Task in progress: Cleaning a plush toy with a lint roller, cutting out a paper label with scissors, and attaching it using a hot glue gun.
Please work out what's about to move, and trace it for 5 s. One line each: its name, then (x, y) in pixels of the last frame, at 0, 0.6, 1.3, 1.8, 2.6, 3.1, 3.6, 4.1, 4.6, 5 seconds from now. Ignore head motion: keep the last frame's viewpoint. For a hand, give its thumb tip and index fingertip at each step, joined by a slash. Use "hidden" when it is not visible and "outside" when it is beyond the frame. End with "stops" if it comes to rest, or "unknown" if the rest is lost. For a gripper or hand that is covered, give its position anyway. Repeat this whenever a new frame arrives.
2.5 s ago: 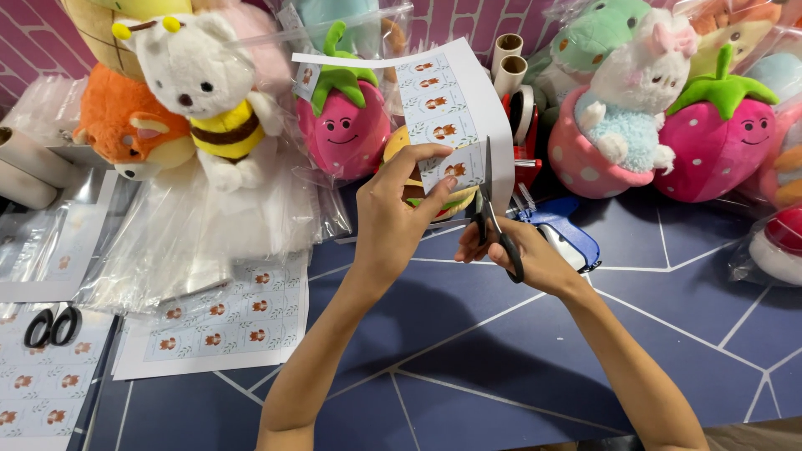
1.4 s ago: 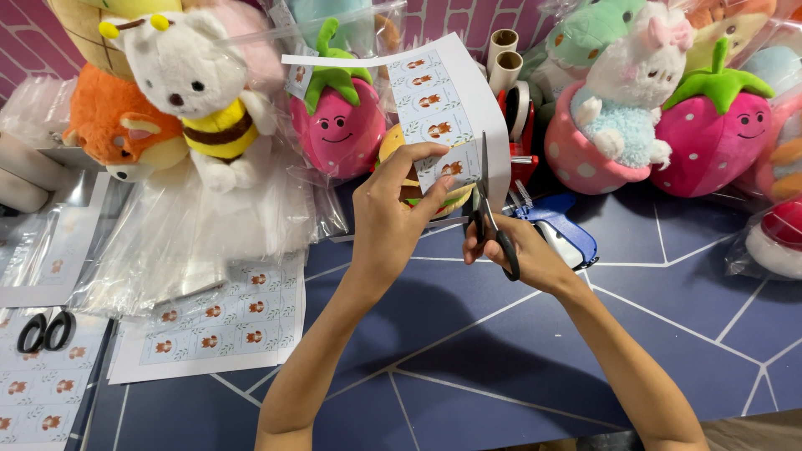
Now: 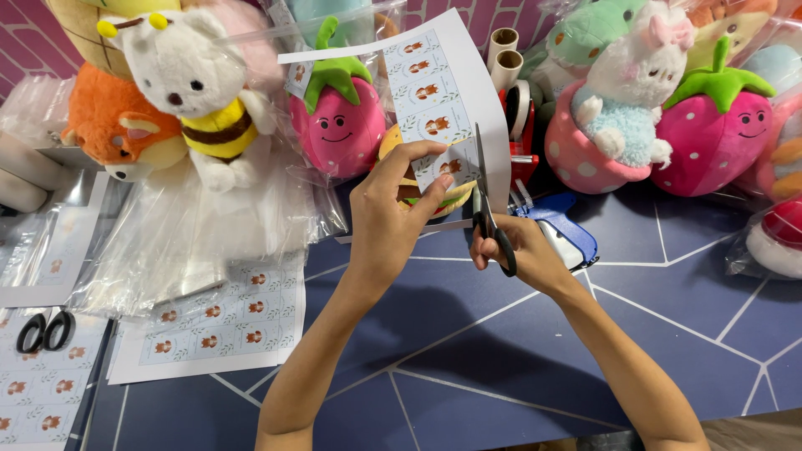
black-handled scissors: (485, 208) (485, 207) (486, 205) (485, 204) (484, 203) (485, 203) (485, 201) (496, 196) (487, 208) (521, 262)
partly cut label sheet: (446, 98) (446, 93) (446, 88) (446, 86) (446, 83) (445, 83) (446, 83) (457, 74) (438, 77) (420, 67)
small paper bear label: (447, 167) (447, 166) (447, 166) (446, 166) (444, 166) (445, 166) (444, 164) (434, 161) (425, 155) (412, 147)
left hand: (448, 176)/(439, 148) (447, 175)/(439, 150) (447, 176)/(439, 149) (448, 177)/(439, 150) (447, 177)/(438, 151) (447, 174)/(438, 148) (448, 173)/(438, 147) (435, 165)/(408, 119) (426, 159)/(414, 113) (402, 157)/(387, 113)
right hand: (473, 243)/(473, 251) (473, 242)/(474, 252) (469, 239)/(477, 255) (467, 239)/(478, 256) (467, 237)/(483, 257) (466, 236)/(486, 256) (464, 234)/(483, 256) (472, 227)/(489, 250) (468, 237)/(480, 257) (512, 296)/(515, 299)

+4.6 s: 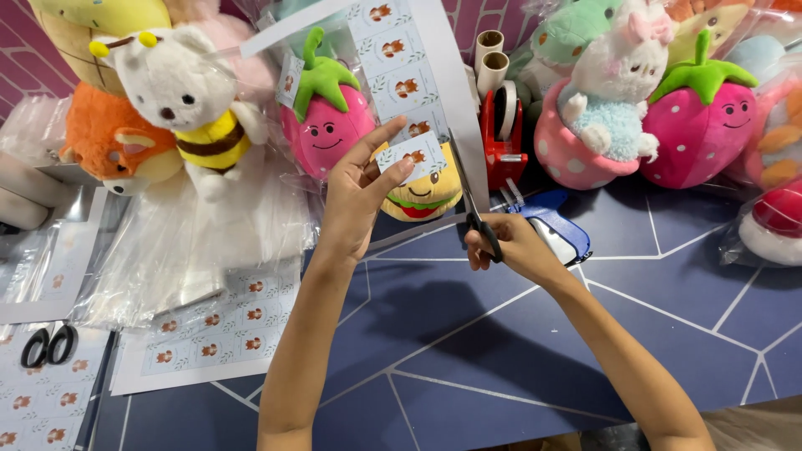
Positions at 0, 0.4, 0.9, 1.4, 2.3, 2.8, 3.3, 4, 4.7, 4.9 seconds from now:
black-handled scissors: (471, 207) (509, 258) (618, 265) (629, 261) (620, 272) stops
partly cut label sheet: (420, 81) (403, 73) (407, 85) (429, 98) (592, 121) (598, 138) (570, 121) (496, 145) (532, 150) (518, 160)
small paper bear label: (411, 158) (400, 152) (401, 160) (421, 180) (422, 218) (418, 212) (373, 197) (370, 253) (394, 256) (394, 256)
left hand: (411, 161)/(399, 117) (389, 160)/(374, 119) (396, 161)/(380, 111) (420, 180)/(408, 133) (421, 214)/(410, 189) (416, 207)/(409, 186) (368, 187)/(369, 168) (364, 248)/(358, 234) (329, 247)/(327, 227) (301, 262)/(277, 217)
right hand: (458, 236)/(472, 255) (505, 293)/(509, 296) (626, 290)/(628, 304) (645, 275)/(655, 268) (610, 152)/(610, 136) (630, 157)/(631, 139) (600, 146)/(597, 125) (521, 175)/(516, 162) (550, 176)/(548, 162) (536, 173)/(532, 161)

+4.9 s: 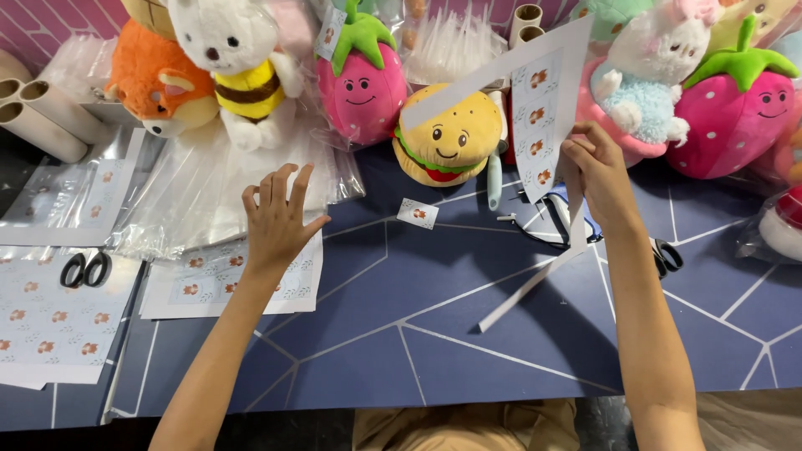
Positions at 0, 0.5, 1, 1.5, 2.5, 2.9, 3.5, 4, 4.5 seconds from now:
partly cut label sheet: (549, 128) (466, 179) (409, 224) (368, 232) (335, 209) (332, 209) (343, 216) stops
small paper bear label: (417, 213) (417, 213) (417, 213) (417, 213) (417, 213) (417, 213) (416, 210) (427, 218) (434, 222)
stack of clear plastic bags: (228, 188) (228, 188) (213, 186) (208, 186) (212, 185) (214, 184) (232, 189) stops
left hand: (326, 215)/(309, 165) (318, 203)/(326, 176) (290, 182)/(294, 150) (290, 184)/(294, 150) (299, 190)/(300, 154) (307, 196)/(304, 163) (340, 208)/(315, 195) (392, 201)/(389, 187) (421, 236)/(408, 211)
right hand: (565, 144)/(562, 132) (504, 172)/(492, 160) (447, 205)/(433, 195) (397, 209)/(386, 202) (357, 201)/(355, 193) (350, 190)/(347, 181) (417, 230)/(423, 206) (424, 230)/(433, 209) (435, 225)/(446, 218)

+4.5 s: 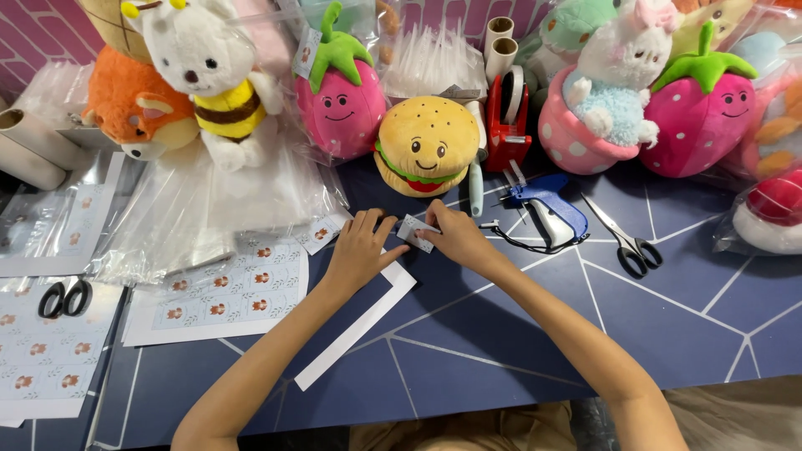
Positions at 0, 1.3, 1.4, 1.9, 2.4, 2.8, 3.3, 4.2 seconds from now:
small paper bear label: (417, 233) (443, 211) (443, 211) (449, 195) (470, 128) (446, 117) (452, 117) (459, 122)
blue tagging gun: (553, 205) (558, 214) (561, 213) (593, 177) (577, 117) (547, 134) (528, 156) (521, 150)
left hand: (407, 246)/(392, 222) (434, 198)/(430, 198) (435, 197)/(430, 198) (442, 181)/(436, 181) (459, 114)/(453, 113) (443, 109)/(439, 107) (451, 110)/(447, 109) (457, 119)/(453, 115)
right hand: (420, 235)/(431, 227) (537, 225)/(571, 218) (539, 230)/(570, 223) (590, 183)/(568, 168) (570, 133)/(538, 113) (527, 169)/(506, 148) (499, 181)/(489, 182) (497, 173)/(479, 183)

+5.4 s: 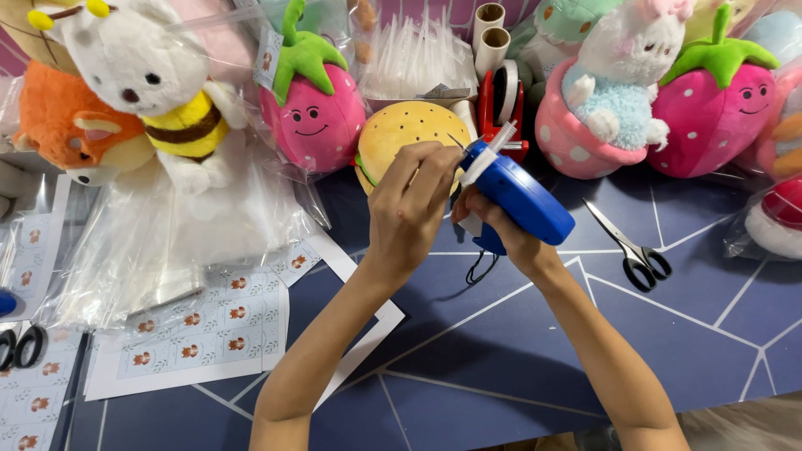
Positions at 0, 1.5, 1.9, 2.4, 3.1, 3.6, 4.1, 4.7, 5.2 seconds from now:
blue tagging gun: (511, 194) (509, 154) (505, 158) (499, 158) (495, 160) (492, 164) (489, 164) (495, 158) (493, 158)
burger plush toy: (410, 148) (420, 189) (414, 207) (412, 212) (410, 209) (409, 210) (410, 213) (414, 203) (412, 201)
left hand: (457, 155)/(462, 151) (427, 208)/(407, 150) (413, 184)/(403, 153) (436, 203)/(437, 171) (426, 168)/(430, 148) (421, 174)/(415, 157) (423, 172)/(420, 154) (440, 260)/(447, 207) (435, 219)/(434, 203)
right hand: (464, 201)/(455, 213) (460, 178)/(476, 145) (457, 183)/(470, 153) (458, 175)/(470, 156) (455, 181)/(466, 151) (450, 189)/(460, 153) (447, 181)/(458, 150) (458, 167)/(471, 150) (456, 170)/(468, 150)

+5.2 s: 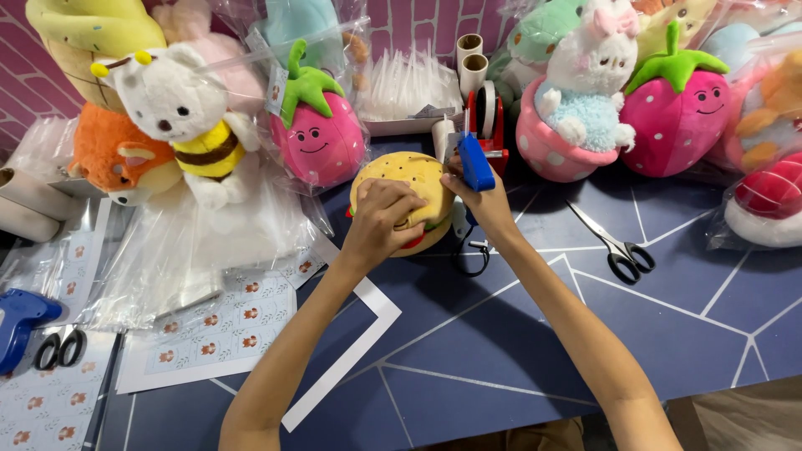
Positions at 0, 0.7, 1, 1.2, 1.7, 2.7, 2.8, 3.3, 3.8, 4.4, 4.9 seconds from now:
small paper bear label: hidden hidden hidden hidden hidden (462, 188) (463, 186) (453, 212) (463, 202) (458, 209) (442, 205)
blue tagging gun: (474, 164) (474, 164) (474, 165) (474, 167) (478, 168) (505, 202) (508, 201) (497, 220) (509, 213) (505, 219) (484, 220)
left hand: (425, 220)/(423, 205) (426, 224)/(424, 193) (424, 218)/(418, 192) (420, 215)/(413, 192) (429, 209)/(425, 190) (438, 212)/(424, 192) (442, 208)/(425, 195) (427, 206)/(424, 198) (440, 209)/(427, 189) (432, 197)/(427, 191) (430, 190)/(427, 188)
right hand: (441, 175)/(453, 159) (438, 184)/(447, 155) (439, 186)/(447, 157) (435, 188)/(442, 159) (443, 178)/(447, 158) (469, 222)/(467, 215) (468, 220)/(469, 214) (456, 233)/(462, 236) (470, 230)/(471, 232) (466, 230)/(467, 234) (454, 230)/(449, 236)

